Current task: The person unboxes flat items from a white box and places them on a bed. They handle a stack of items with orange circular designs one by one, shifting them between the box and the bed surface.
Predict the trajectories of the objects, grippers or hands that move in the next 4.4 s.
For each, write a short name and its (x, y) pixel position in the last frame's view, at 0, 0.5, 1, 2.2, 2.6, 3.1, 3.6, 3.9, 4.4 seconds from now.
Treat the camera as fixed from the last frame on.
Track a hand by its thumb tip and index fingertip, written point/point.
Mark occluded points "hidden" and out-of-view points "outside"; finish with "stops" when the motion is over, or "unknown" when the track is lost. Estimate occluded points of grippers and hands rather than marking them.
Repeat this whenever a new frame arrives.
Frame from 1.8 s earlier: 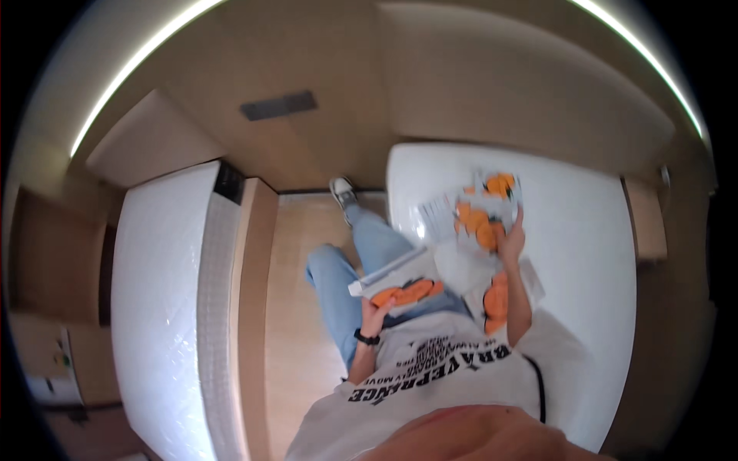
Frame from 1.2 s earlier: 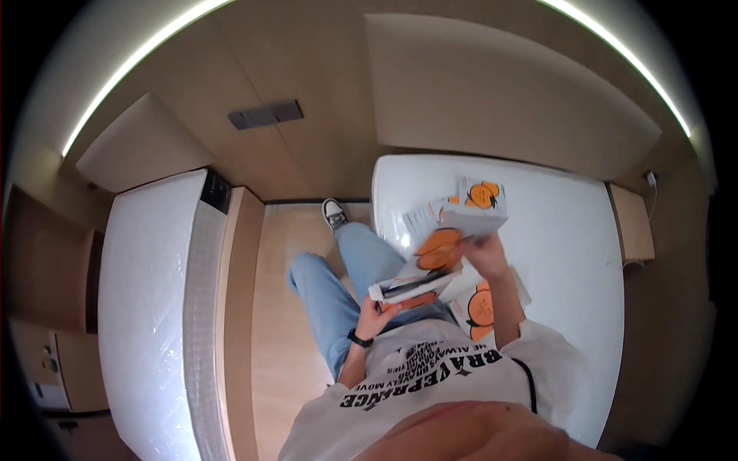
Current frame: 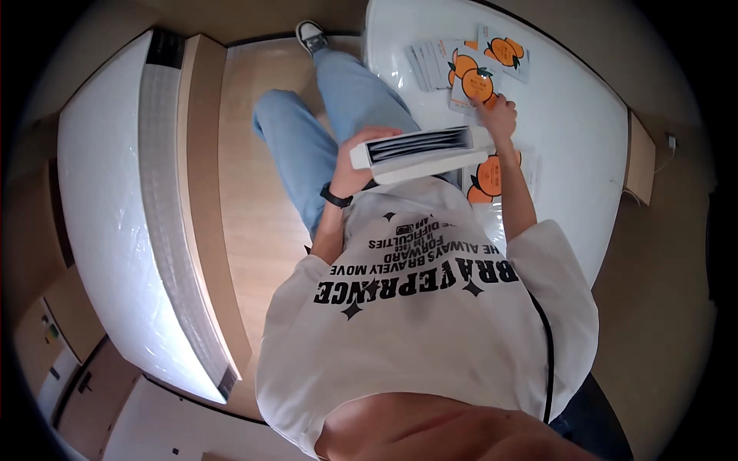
white box with orange design: (421, 153) (413, 137) (413, 134) (423, 120) (407, 125) (410, 129) (420, 126) (422, 129) (464, 111)
flat sachet with orange design: (476, 88) (530, 60) (440, 104) hidden hidden hidden hidden hidden hidden
flat sachet with orange design: hidden (476, 78) (476, 78) (469, 77) (505, 46) (501, 67) (441, 118) hidden hidden
left hand: (392, 159)/(390, 136) (388, 156)/(383, 131) (387, 148)/(385, 129) (387, 143)/(385, 121) (382, 145)/(380, 126) (381, 148)/(379, 130) (393, 148)/(392, 125) (391, 145)/(391, 122) (398, 124)/(382, 99)
right hand: (476, 102)/(502, 99) (532, 83)/(533, 77) (455, 122)/(462, 105) (465, 79)/(493, 61) (530, 61)/(530, 52) (510, 77)/(512, 53) (471, 123)/(469, 115) (456, 126)/(455, 118) (499, 112)/(510, 96)

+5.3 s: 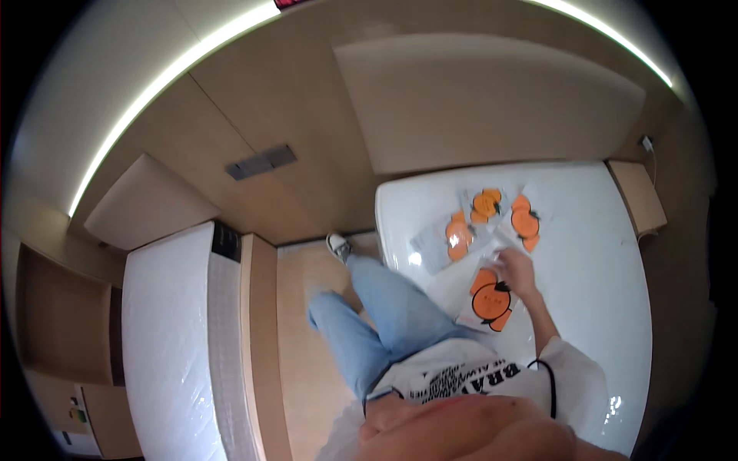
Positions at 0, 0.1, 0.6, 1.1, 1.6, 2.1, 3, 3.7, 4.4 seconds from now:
white box with orange design: (490, 298) (479, 284) (447, 274) (405, 281) (293, 241) (333, 247) (450, 284) stops
flat sachet with orange design: (458, 236) (458, 236) (458, 236) (461, 235) (479, 250) (478, 249) (453, 267) hidden hidden
left hand: outside outside (427, 300)/(404, 286) (392, 284)/(383, 272) (335, 258)/(344, 253) (335, 260)/(325, 233) (418, 310)/(410, 289) stops
right hand: (496, 265)/(499, 256) (482, 260)/(482, 256) (464, 273)/(454, 272) (448, 255)/(457, 227) (485, 276)/(480, 253) (474, 259)/(499, 232) (468, 269)/(463, 260) (445, 245)/(451, 221) (473, 268)/(487, 240)

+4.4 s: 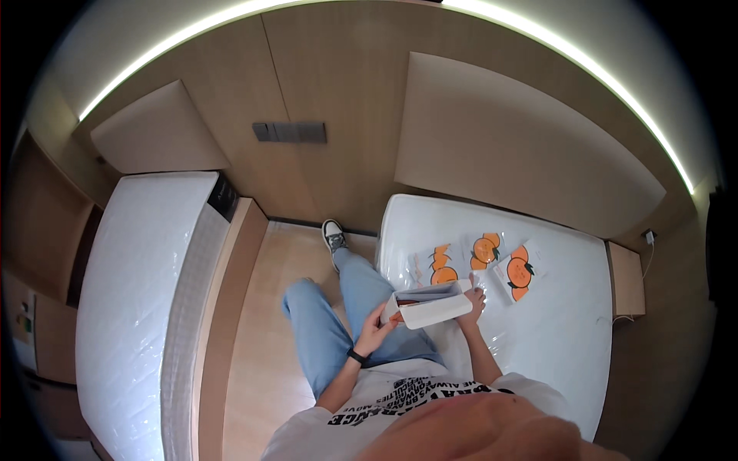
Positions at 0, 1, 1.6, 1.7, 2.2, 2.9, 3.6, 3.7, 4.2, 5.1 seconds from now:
white box with orange design: (431, 305) (432, 315) (424, 303) (418, 299) (427, 303) (413, 303) (419, 305) (423, 304) (422, 297) (435, 309)
flat sachet with orange design: hidden (440, 264) (440, 264) (437, 270) (468, 295) (488, 232) hidden hidden hidden hidden
flat sachet with orange design: hidden hidden hidden hidden (434, 270) (434, 270) (434, 270) (436, 271) (474, 300) (441, 294)
right hand: (456, 298)/(477, 277) (466, 286)/(466, 274) (436, 285)/(441, 268) (434, 292)/(440, 272) (465, 303)/(492, 277) (505, 233)/(505, 225) (433, 291)/(441, 272) (430, 294)/(441, 273) (468, 306)/(496, 283) (469, 281)/(468, 270)

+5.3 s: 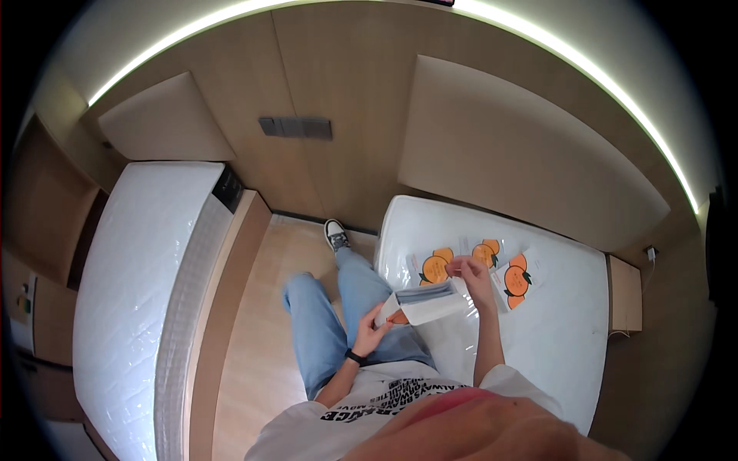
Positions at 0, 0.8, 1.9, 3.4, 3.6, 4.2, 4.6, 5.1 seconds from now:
white box with orange design: (427, 303) (422, 306) (419, 309) (418, 304) (406, 303) (418, 316) (414, 315) (417, 296)
flat sachet with orange design: (435, 267) (447, 277) hidden hidden hidden hidden hidden hidden
flat sachet with orange design: (483, 255) (483, 255) (483, 255) (450, 264) (486, 233) (417, 300) hidden hidden
left hand: (390, 322)/(386, 303) (386, 324)/(383, 303) (383, 326)/(380, 305) (381, 325)/(380, 307) (379, 324)/(378, 308) (384, 329)/(382, 308) (389, 328)/(388, 308) (360, 314)/(362, 300)
right hand: (458, 264)/(452, 260) (451, 298)/(470, 273) (458, 272)/(455, 252) (452, 275)/(462, 270) (488, 244)/(488, 239) (443, 288)/(443, 274) (417, 312)/(419, 273) (442, 297)/(453, 277)

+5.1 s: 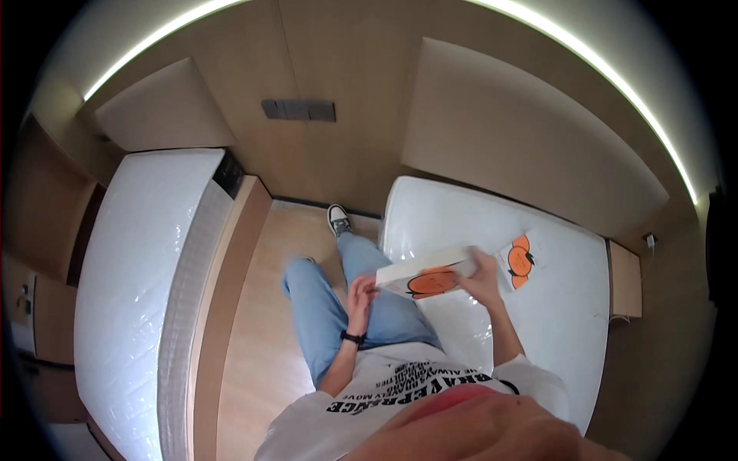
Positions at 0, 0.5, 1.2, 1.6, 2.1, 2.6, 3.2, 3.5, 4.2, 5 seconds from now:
white box with orange design: (518, 260) (518, 260) (518, 260) (518, 260) (518, 260) (527, 255) (533, 230) (464, 240) (396, 251) (358, 199)
white box with orange design: (427, 274) (502, 270) (488, 211) (509, 200) (373, 241) (381, 289) (377, 307) (414, 298) (394, 293) (355, 260)
stack of orange-print sachets: hidden hidden (508, 249) (507, 259) (454, 268) (462, 266) (462, 266) (462, 266) (462, 266) (469, 261)
left hand: (368, 293)/(370, 280) (356, 286)/(361, 280) (489, 238)/(473, 204) (501, 229)/(491, 196) (349, 249)/(358, 241) (357, 312)/(355, 293) (354, 291)/(372, 282) (375, 296)/(389, 280) (355, 294)/(357, 278) (307, 281)/(300, 254)
right hand: (452, 274)/(463, 255) (484, 259)/(477, 253) (523, 259)/(495, 238) (503, 268)/(493, 255) (470, 278)/(486, 281) (519, 271)/(534, 284) (523, 250)/(524, 243) (431, 275)/(444, 260) (425, 282)/(414, 277) (472, 264)/(477, 249)

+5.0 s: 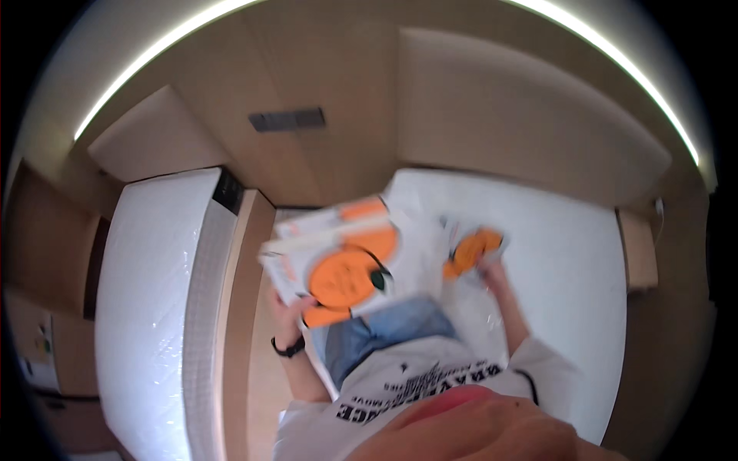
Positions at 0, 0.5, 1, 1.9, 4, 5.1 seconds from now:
white box with orange design: (340, 217) (348, 256) (383, 240) (391, 232) stops
white box with orange design: (352, 274) (297, 282) (355, 281) (365, 270) stops
stack of orange-print sachets: (472, 251) (459, 254) (466, 255) (463, 270) (470, 265) (455, 268)
left hand: (306, 303)/(296, 277) (309, 301)/(320, 287) (333, 299)/(341, 285) (344, 291)/(350, 283) stops
right hand: (474, 254)/(478, 237) (531, 242)/(522, 236) (475, 262)/(488, 257) (459, 264)/(469, 241) (470, 273)/(458, 258) (455, 281)/(440, 269)

